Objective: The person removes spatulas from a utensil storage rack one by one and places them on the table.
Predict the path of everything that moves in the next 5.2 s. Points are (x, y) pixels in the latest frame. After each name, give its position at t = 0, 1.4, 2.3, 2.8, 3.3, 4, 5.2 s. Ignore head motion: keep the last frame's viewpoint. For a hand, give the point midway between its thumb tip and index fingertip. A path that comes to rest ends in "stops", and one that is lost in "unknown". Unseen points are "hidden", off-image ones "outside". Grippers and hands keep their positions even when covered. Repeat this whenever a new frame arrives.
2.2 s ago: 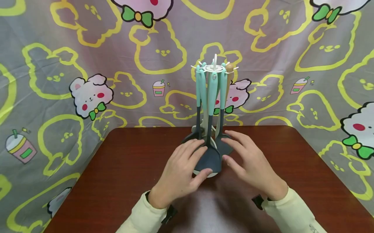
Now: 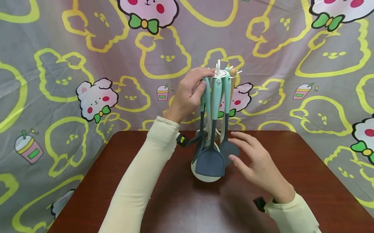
right hand: (230, 150) (226, 150) (219, 136) (221, 125) (217, 120) (215, 119) (212, 122)

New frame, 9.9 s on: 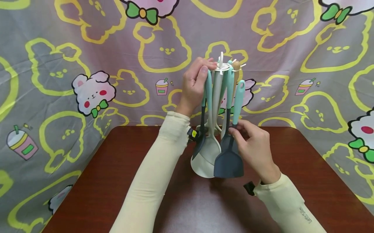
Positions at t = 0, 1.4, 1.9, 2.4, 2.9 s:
dark spatula with mint handle: (234, 131) (255, 132) (263, 131) (269, 130) (277, 133)
right hand: (231, 127) (253, 127) (261, 124) (266, 123) (275, 125)

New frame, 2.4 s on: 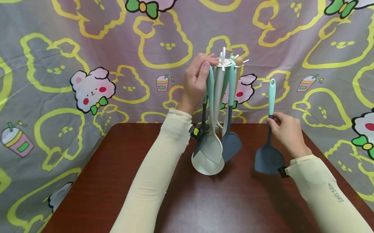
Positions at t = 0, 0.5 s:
dark spatula with mint handle: (271, 126) (279, 129)
right hand: (268, 118) (276, 121)

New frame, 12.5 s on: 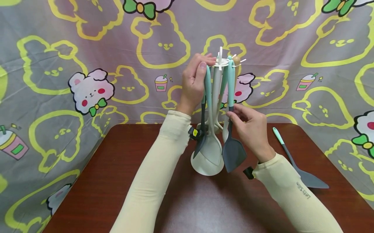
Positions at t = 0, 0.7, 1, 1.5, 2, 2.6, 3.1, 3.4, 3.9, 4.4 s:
dark spatula with mint handle: (231, 115) (232, 117) (231, 117) (233, 117) (234, 117) (236, 117) (238, 116) (239, 115) (243, 116) (246, 118)
right hand: (228, 111) (229, 112) (229, 113) (231, 113) (231, 113) (234, 111) (235, 111) (235, 111) (240, 112) (244, 113)

